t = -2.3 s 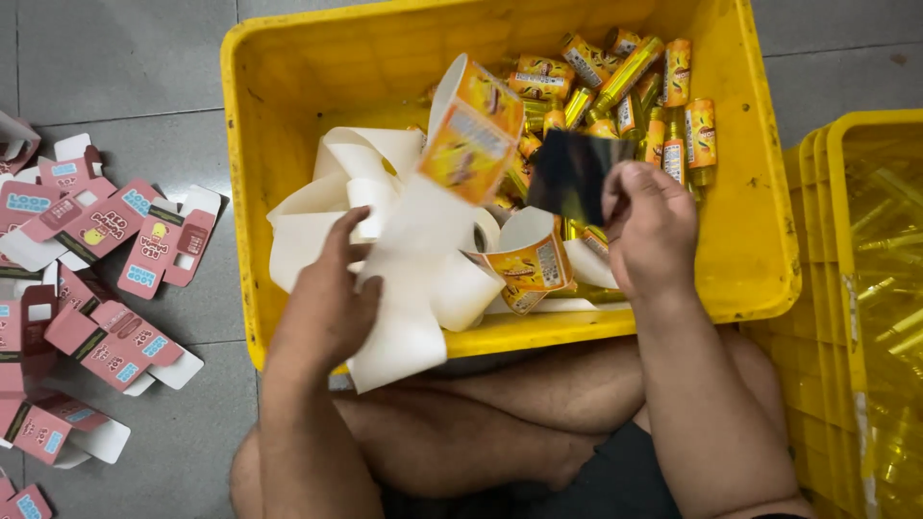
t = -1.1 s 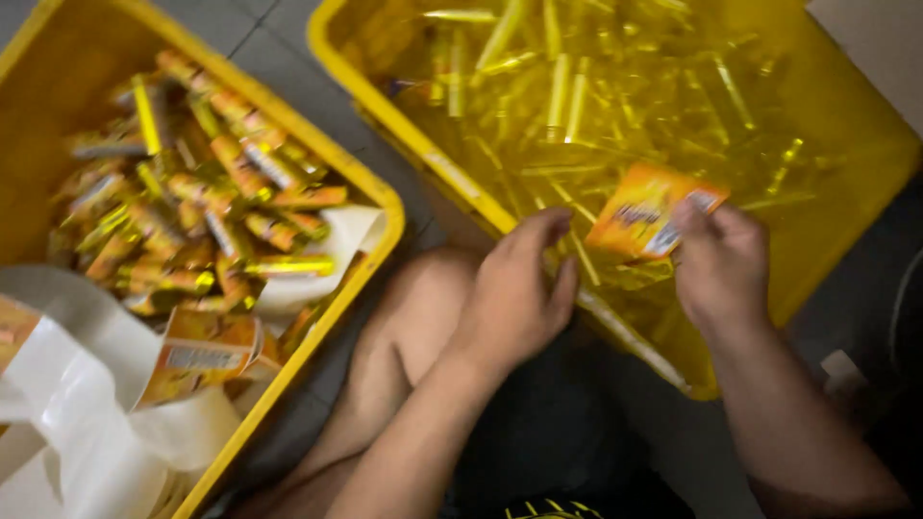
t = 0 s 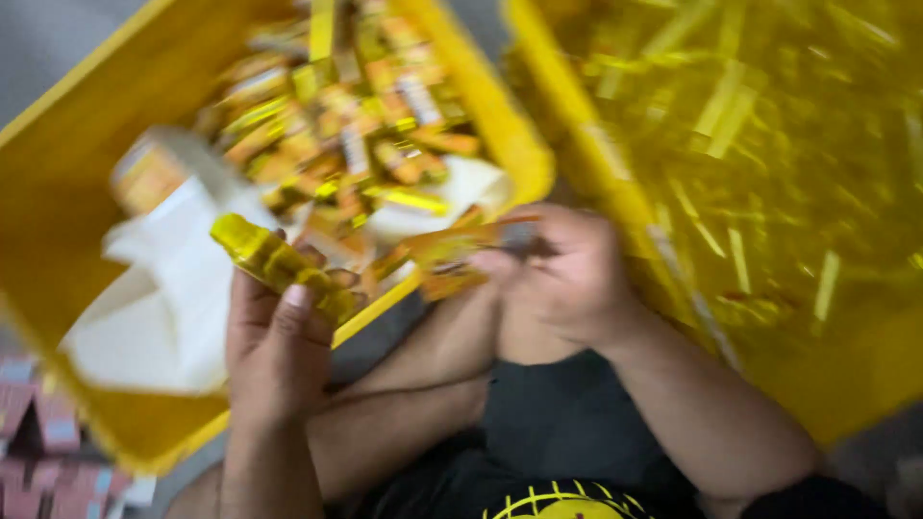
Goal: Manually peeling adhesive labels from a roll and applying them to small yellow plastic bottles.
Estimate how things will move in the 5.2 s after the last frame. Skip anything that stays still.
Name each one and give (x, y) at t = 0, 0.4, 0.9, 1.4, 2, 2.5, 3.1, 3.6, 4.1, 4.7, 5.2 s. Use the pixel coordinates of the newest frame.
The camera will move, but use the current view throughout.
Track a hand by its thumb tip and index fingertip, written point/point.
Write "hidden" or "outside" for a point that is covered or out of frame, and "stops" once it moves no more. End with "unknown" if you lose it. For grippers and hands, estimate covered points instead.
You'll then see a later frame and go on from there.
orange adhesive label: (464, 255) (221, 288) (243, 287) (247, 282) (206, 300) (204, 299) (240, 300) (269, 302) (265, 303) stops
small yellow plastic bottle: (281, 267) (168, 293) (172, 289) (185, 288) (162, 284) (111, 286) (58, 311) (166, 308) (179, 305) stops
left hand: (299, 290)/(274, 239) (177, 329)/(119, 279) (179, 321)/(152, 268) (189, 326)/(169, 268) (181, 317)/(134, 266) (160, 311)/(75, 282) (63, 324)/outside (163, 343)/(142, 278) (178, 342)/(156, 277) (179, 344)/(160, 278) (169, 349)/(158, 278)
right hand: (477, 264)/(494, 241) (223, 286)/(223, 270) (241, 275)/(247, 267) (242, 272)/(252, 269) (212, 303)/(231, 291) (210, 304)/(235, 303) (532, 241)/(536, 248) (262, 294)/(276, 275) (256, 297)/(272, 278) stops

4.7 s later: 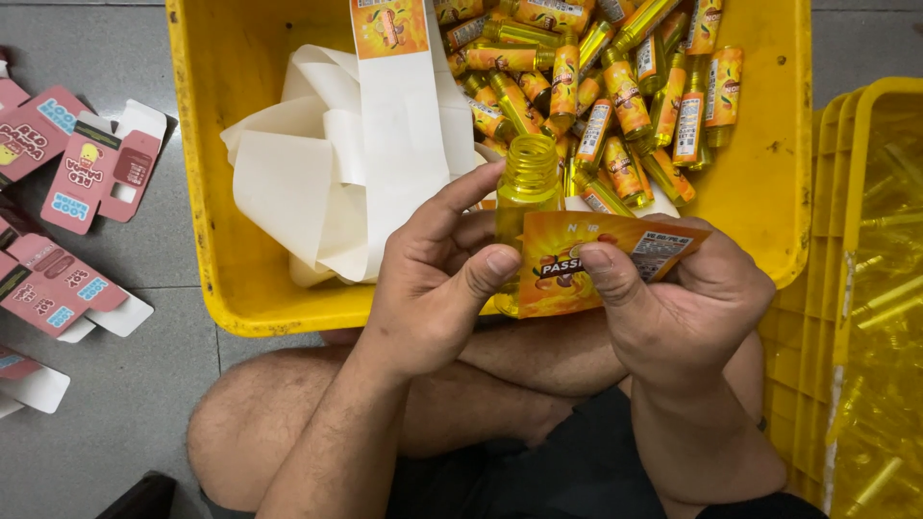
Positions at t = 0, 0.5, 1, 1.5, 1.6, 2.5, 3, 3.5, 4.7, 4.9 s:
orange adhesive label: (598, 261) (605, 262) (649, 285) (638, 279) (634, 276) (613, 283) (663, 306) (682, 313) (731, 278) (680, 299)
small yellow plastic bottle: (528, 219) (541, 222) (585, 246) (584, 258) (573, 258) (563, 271) (635, 298) (652, 306) (672, 276) (641, 286)
left hand: (510, 261)/(503, 172) (514, 264)/(509, 172) (509, 264)/(508, 168) (579, 346)/(507, 150) (576, 336)/(519, 150) (534, 283)/(548, 216) (577, 338)/(581, 226) (582, 335)/(588, 244) (551, 287)/(551, 213) (544, 307)/(560, 212)
right hand: (594, 252)/(624, 243) (595, 253)/(625, 241) (591, 254)/(616, 235) (591, 241)/(614, 229) (594, 242)/(613, 226) (604, 241)/(586, 238) (615, 241)/(588, 244) (605, 246)/(590, 245) (578, 262)/(586, 206) (568, 285)/(563, 186)

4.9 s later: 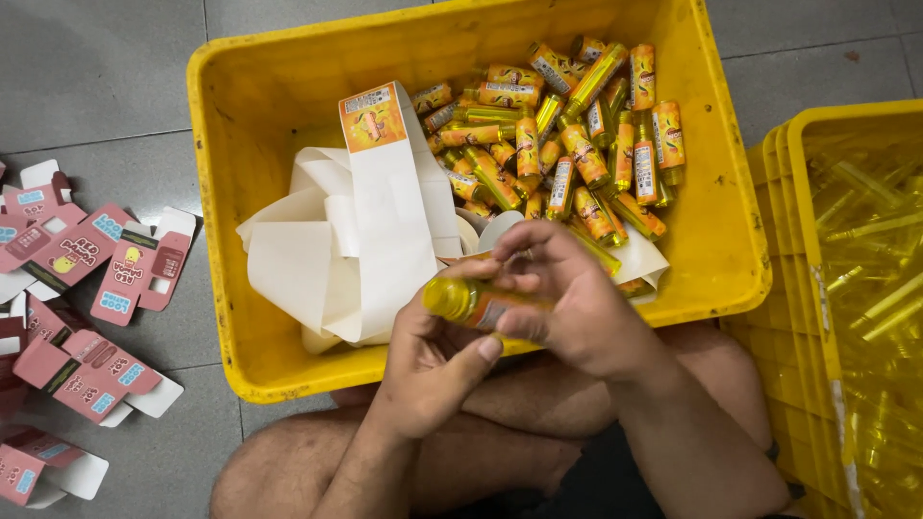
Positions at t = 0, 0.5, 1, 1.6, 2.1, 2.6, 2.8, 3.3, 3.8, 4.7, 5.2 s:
label roll with white backing strip: (363, 234) (363, 234) (363, 234) (366, 220) (379, 232) (410, 261) (407, 260) (390, 230) (384, 219) (374, 231) (384, 245)
orange adhesive label: (498, 308) (446, 297) (564, 150) (601, 132) (613, 106) stops
small yellow plastic bottle: (487, 306) (436, 293) (561, 143) (596, 127) (613, 109) stops
orange adhesive label: (372, 118) (372, 118) (372, 118) (372, 118) (398, 152) (469, 246) (470, 235) (467, 195) (458, 215) (469, 273) (557, 185)
left hand: (498, 347)/(497, 268) (442, 295)/(419, 276) (446, 250)/(396, 194) (451, 287)/(424, 227) (440, 306)/(401, 239) (518, 394)/(545, 361) (516, 385)/(539, 364) (411, 316)/(381, 282) (458, 280)/(395, 207) (425, 287)/(457, 276) (316, 298)/(315, 233)
right hand: (509, 325)/(504, 247) (470, 317)/(463, 246) (578, 189)/(594, 158) (639, 151)/(624, 143) (518, 205)/(526, 176) (496, 253)/(523, 185) (493, 257)/(501, 188) (478, 240)/(485, 211) (487, 241)/(496, 196) (464, 283)/(445, 257) (595, 166)/(586, 175)

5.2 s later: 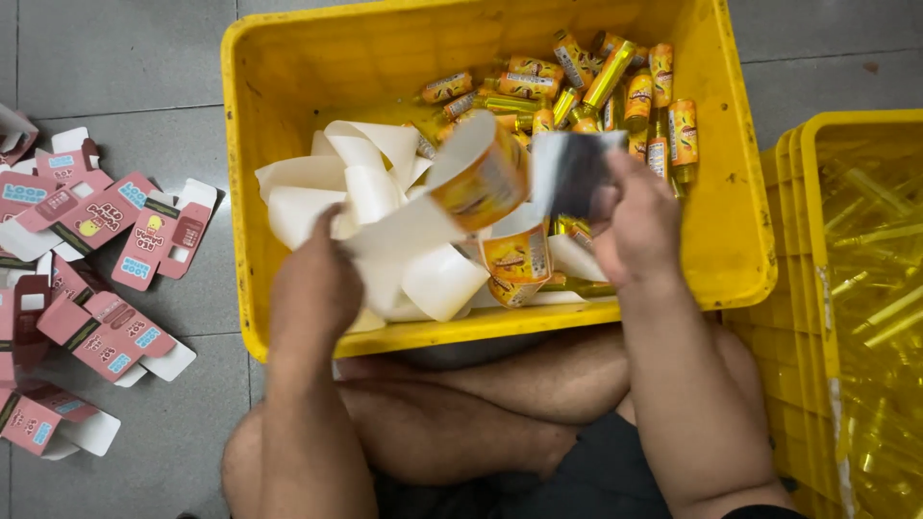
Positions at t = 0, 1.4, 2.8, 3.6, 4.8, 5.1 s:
label roll with white backing strip: (404, 231) (372, 230) stops
orange adhesive label: (577, 173) outside (577, 315) (509, 269) (465, 257) (462, 258)
small yellow plastic bottle: hidden hidden (453, 231) (400, 235) (428, 240) (426, 241)
left hand: (341, 270)/(343, 209) (882, 454)/(894, 433) (465, 273)/(473, 219) (402, 246)/(410, 211) (408, 245)/(430, 215) (406, 246)/(430, 214)
right hand: (616, 154)/(606, 163) outside (621, 301)/(638, 273) (525, 258)/(527, 251) (483, 261)/(505, 257) (480, 262)/(501, 257)

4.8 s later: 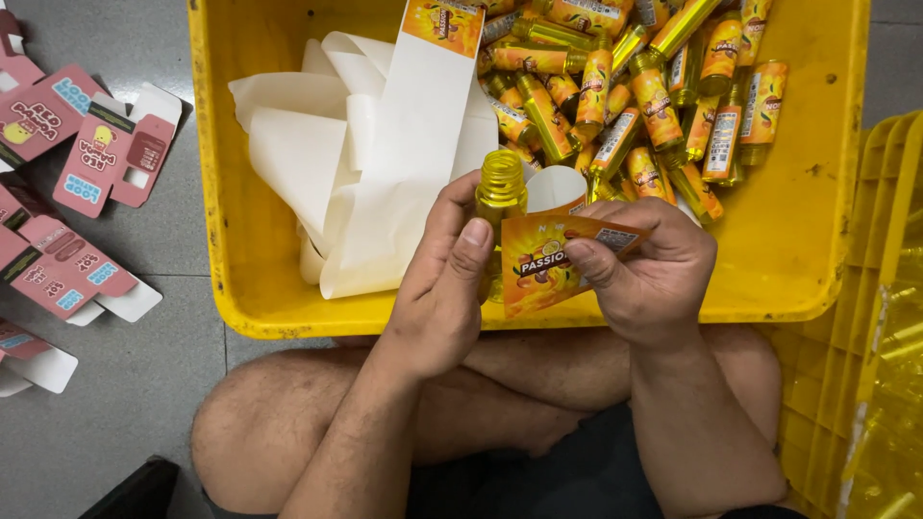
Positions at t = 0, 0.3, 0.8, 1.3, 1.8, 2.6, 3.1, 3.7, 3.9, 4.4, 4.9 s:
orange adhesive label: (562, 259) (561, 260) (559, 261) (556, 263) (552, 262) (539, 268) (548, 267) (548, 270) (545, 279) (536, 275) (529, 272)
small yellow plastic bottle: (500, 219) (499, 220) (501, 223) (502, 227) (502, 232) (496, 244) (510, 250) (533, 258) (531, 266) (524, 257) (516, 261)
left hand: (479, 228)/(501, 179) (478, 230)/(501, 177) (480, 234)/(503, 181) (483, 237)/(508, 185) (485, 250)/(514, 183) (467, 248)/(555, 240) (542, 286)/(558, 214) (574, 317)/(560, 207) (565, 319)/(565, 225) (551, 286)/(550, 197) (565, 312)/(573, 226)
right hand: (570, 254)/(600, 252) (566, 256)/(596, 252) (567, 257)/(595, 253) (567, 257)/(595, 253) (583, 249)/(584, 237) (596, 219)/(578, 260) (614, 208)/(587, 243) (626, 210)/(594, 243) (622, 217)/(593, 253) (599, 225)/(584, 254) (599, 285)/(553, 194)

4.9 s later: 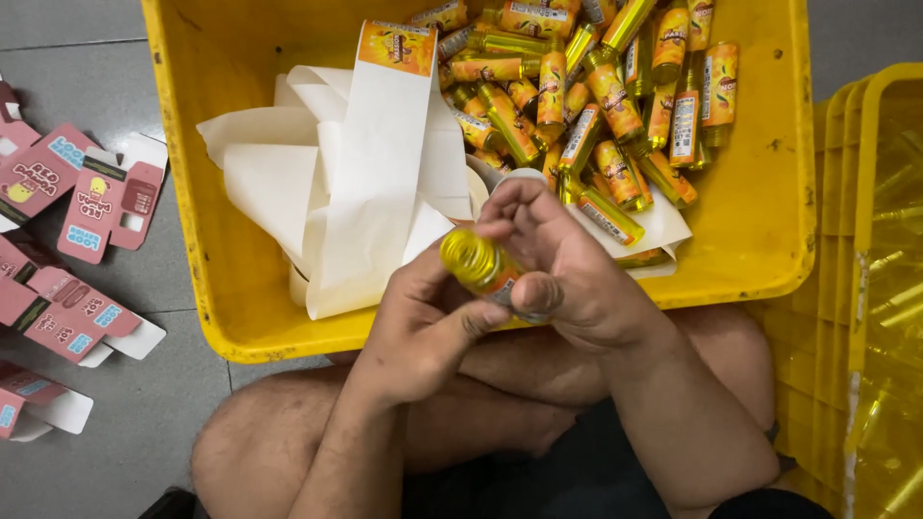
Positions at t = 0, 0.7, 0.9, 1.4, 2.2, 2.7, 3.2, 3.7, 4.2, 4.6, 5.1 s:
yellow plastic crate: (485, 156) (485, 156) (485, 156) (485, 156) (503, 101) (494, 111) (473, 121) (473, 128) (489, 115) (469, 132) (471, 125)
orange adhesive label: (505, 281) (465, 263) (467, 274) (452, 236) (593, 52) stops
small yellow plastic bottle: (490, 271) (453, 253) (452, 265) (443, 228) (593, 52) stops
left hand: (507, 316)/(509, 234) (470, 281)/(436, 237) (469, 280)/(438, 251) (461, 254)/(411, 216) (390, 263)/(361, 225) (384, 258)/(356, 214) (374, 272)/(350, 216) (374, 270)/(352, 207) (382, 268)/(366, 211) (417, 317)/(404, 290) (385, 323)/(345, 271)
right hand: (523, 288)/(492, 205) (499, 275)/(497, 228) (509, 249)/(501, 229) (504, 237)/(497, 213) (569, 185)/(573, 191) (494, 319)/(528, 268) (506, 268)/(515, 242) (507, 279)/(516, 251) (476, 391)/(500, 374) (469, 391)/(474, 371) (532, 238)/(558, 209)

